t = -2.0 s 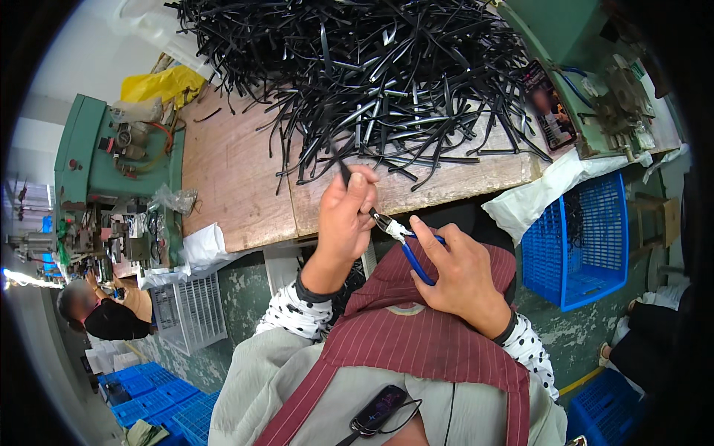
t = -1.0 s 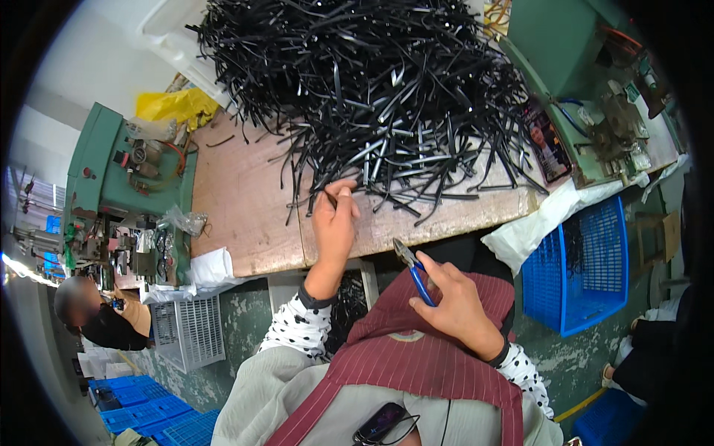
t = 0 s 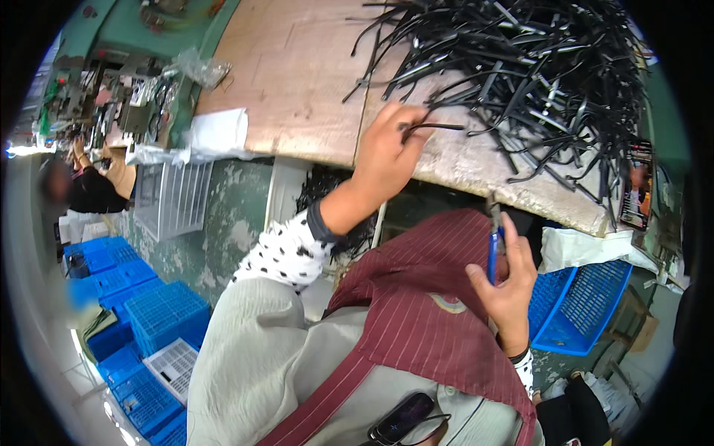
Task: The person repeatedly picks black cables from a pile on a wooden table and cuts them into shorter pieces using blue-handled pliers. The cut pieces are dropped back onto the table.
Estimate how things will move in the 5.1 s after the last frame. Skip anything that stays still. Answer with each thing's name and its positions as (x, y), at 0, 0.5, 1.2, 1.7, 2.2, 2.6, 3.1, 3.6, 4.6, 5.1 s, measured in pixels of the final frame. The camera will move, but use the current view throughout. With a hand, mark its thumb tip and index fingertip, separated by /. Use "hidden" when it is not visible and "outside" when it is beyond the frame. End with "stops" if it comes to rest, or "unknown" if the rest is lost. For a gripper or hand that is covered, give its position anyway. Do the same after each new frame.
blue-handled pliers: (494, 234) (464, 234) (471, 231) (465, 262) (466, 281) (462, 287) (505, 256) (524, 214) (539, 211) (537, 211)
bunch of black cable-like strips: (424, 127) (431, 126) (410, 147) (427, 149) (369, 254) (364, 261) (398, 143) (483, 107) (524, 107) (509, 124)
left hand: (424, 124)/(428, 113) (452, 107)/(462, 140) (430, 118)/(446, 143) (456, 127)/(462, 169) (382, 250)/(417, 233) (395, 267)/(418, 248) (430, 115)/(459, 126) (506, 100)/(493, 88) (548, 94)/(548, 133) (527, 101)/(530, 132)
right hand: (471, 271)/(502, 217) (462, 270)/(485, 218) (467, 272)/(490, 220) (474, 287)/(493, 247) (443, 313)/(490, 274) (437, 322)/(485, 280) (470, 290)/(518, 242) (493, 260)/(534, 202) (525, 254)/(570, 197) (517, 254)/(561, 199)

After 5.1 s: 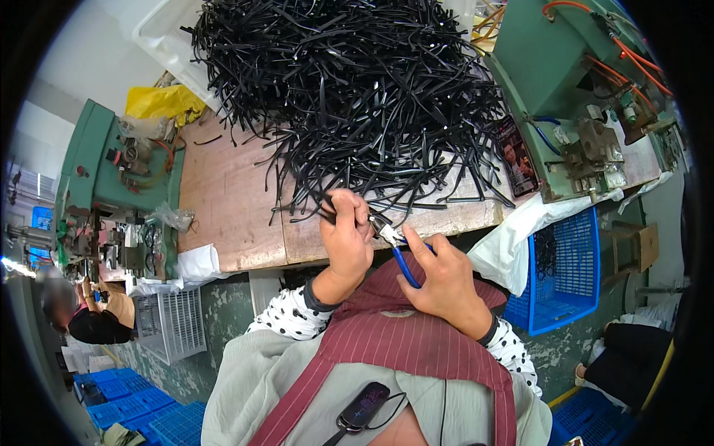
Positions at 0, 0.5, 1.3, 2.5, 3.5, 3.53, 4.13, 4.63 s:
blue-handled pliers: (396, 243) (398, 248) (438, 243) (403, 254) (398, 252) (397, 252) (401, 253) (423, 251)
bunch of black cable-like strips: (334, 211) (333, 216) (385, 167) (339, 196) (318, 222) (317, 225) (325, 204) (395, 191)
left hand: (336, 193)/(354, 205) (336, 199)/(355, 210) (380, 172)/(386, 161) (350, 181)/(361, 195) (323, 202)/(340, 208) (321, 208)/(338, 212) (333, 186)/(349, 193) (392, 185)/(398, 185)
right hand: (402, 276)/(405, 227) (400, 283)/(402, 231) (426, 279)/(445, 231) (410, 285)/(411, 239) (406, 285)/(404, 240) (403, 286)/(402, 240) (403, 286)/(407, 239) (417, 288)/(430, 237)

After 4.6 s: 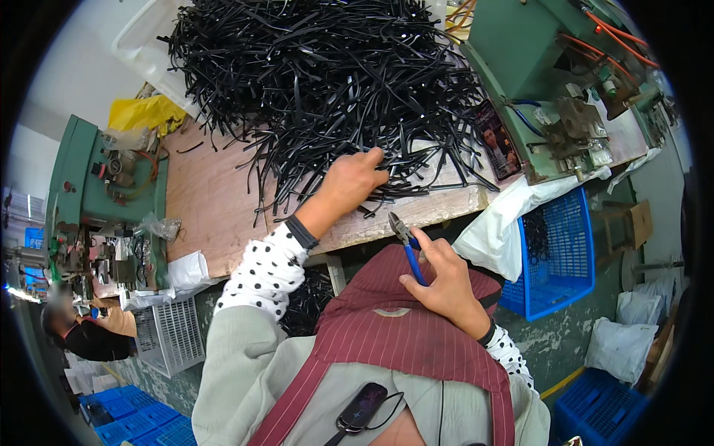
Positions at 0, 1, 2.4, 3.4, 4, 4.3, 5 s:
blue-handled pliers: (408, 241) (396, 243) (387, 250) (393, 246) (386, 247) (378, 253) (381, 253)
bunch of black cable-like strips: (377, 184) (318, 183) (306, 210) (339, 162) (301, 201) (312, 192) (299, 224)
left hand: (374, 178)/(380, 178) (326, 167)/(344, 169) (308, 193)/(327, 194) (343, 166)/(341, 145) (314, 190)/(328, 190) (314, 181)/(332, 196) (307, 212)/(328, 215)
right hand: (405, 279)/(414, 226) (402, 277)/(404, 227) (392, 285)/(388, 236) (392, 286)/(399, 233) (390, 284)/(392, 232) (392, 283)/(384, 234) (391, 288)/(386, 238)

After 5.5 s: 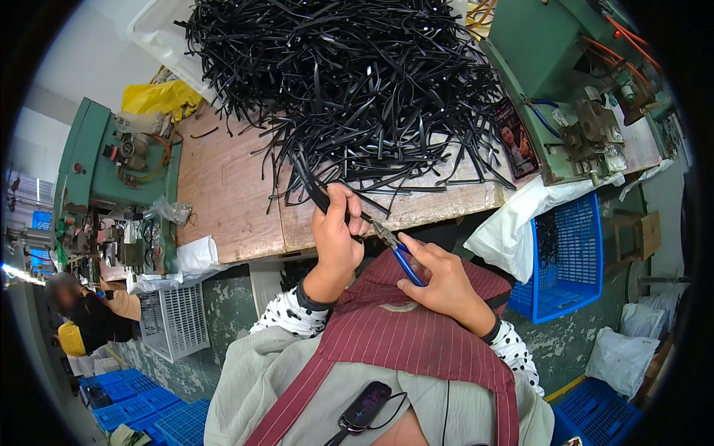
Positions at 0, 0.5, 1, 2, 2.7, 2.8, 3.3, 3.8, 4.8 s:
blue-handled pliers: (397, 248) (404, 249) (410, 236) (403, 244) (418, 237) (424, 236) (420, 221) (416, 195) (396, 169)
bunch of black cable-like strips: (320, 197) (404, 191) (349, 177) (317, 196) (334, 178) (365, 181) (389, 160) (358, 186) (362, 193)
left hand: (330, 187)/(346, 196) (401, 183)/(403, 183) (334, 144)/(359, 160) (312, 195)/(346, 203) (350, 175)/(358, 188) (374, 196)/(359, 198) (397, 184)/(390, 177) (375, 200)/(374, 206) (360, 215)/(348, 189)
right hand: (402, 286)/(400, 234) (407, 289)/(412, 232) (413, 274)/(420, 221) (412, 281)/(411, 229) (413, 275)/(420, 225) (418, 272)/(427, 223) (409, 251)/(415, 211) (412, 223)/(411, 196) (395, 194)/(389, 159)

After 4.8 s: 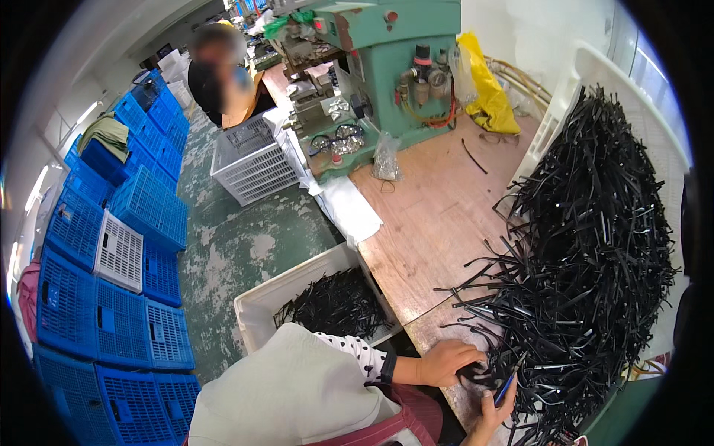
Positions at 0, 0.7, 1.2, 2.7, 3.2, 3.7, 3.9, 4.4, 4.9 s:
blue-handled pliers: (508, 382) (453, 430) (449, 430) (453, 426) (461, 435) (456, 422) (450, 413) (447, 395) (446, 395)
bunch of black cable-like strips: (482, 369) (490, 372) (481, 372) (490, 328) (448, 329) (500, 303) (494, 307) (484, 308) (479, 326)
left hand: (461, 373)/(483, 356) (512, 370)/(500, 391) (500, 370)/(483, 389) (477, 329)/(492, 322) (455, 339)/(455, 332) (489, 315)/(493, 305) (484, 317)/(488, 309) (484, 328)/(488, 327) (495, 320)/(487, 342)
right hand: (486, 394)/(513, 370) (427, 445)/(476, 433) (426, 445)/(468, 433) (416, 439)/(464, 428) (424, 443)/(467, 434) (422, 428)/(468, 421) (415, 419)/(462, 414) (410, 405)/(460, 396) (422, 414)/(468, 395)

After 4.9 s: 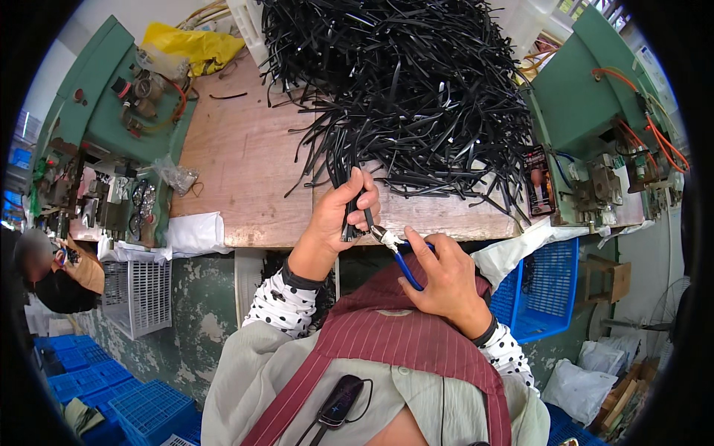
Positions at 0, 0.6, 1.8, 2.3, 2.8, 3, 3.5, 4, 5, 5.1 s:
blue-handled pliers: (398, 248) (441, 255) (456, 240) (454, 245) (454, 252) (449, 255) stops
bunch of black cable-like strips: (345, 184) (392, 238) (415, 116) (410, 190) (412, 185) (414, 191) (408, 201) (402, 211) (391, 195) (395, 196)
left hand: (350, 167)/(366, 185) (418, 224)/(419, 220) (433, 122)/(429, 133) (424, 202)/(422, 195) (425, 173)/(434, 187) (429, 179)/(437, 195) (427, 195)/(430, 204) (420, 203)/(426, 211) (414, 195)/(412, 195) (416, 195)/(416, 197)
right hand: (407, 277)/(408, 229) (435, 296)/(447, 241) (444, 275)/(459, 230) (443, 280)/(457, 236) (449, 285)/(469, 238) (449, 284)/(465, 240) (448, 289)/(462, 245) (443, 297)/(452, 250) (445, 291)/(463, 246) (445, 292)/(462, 247)

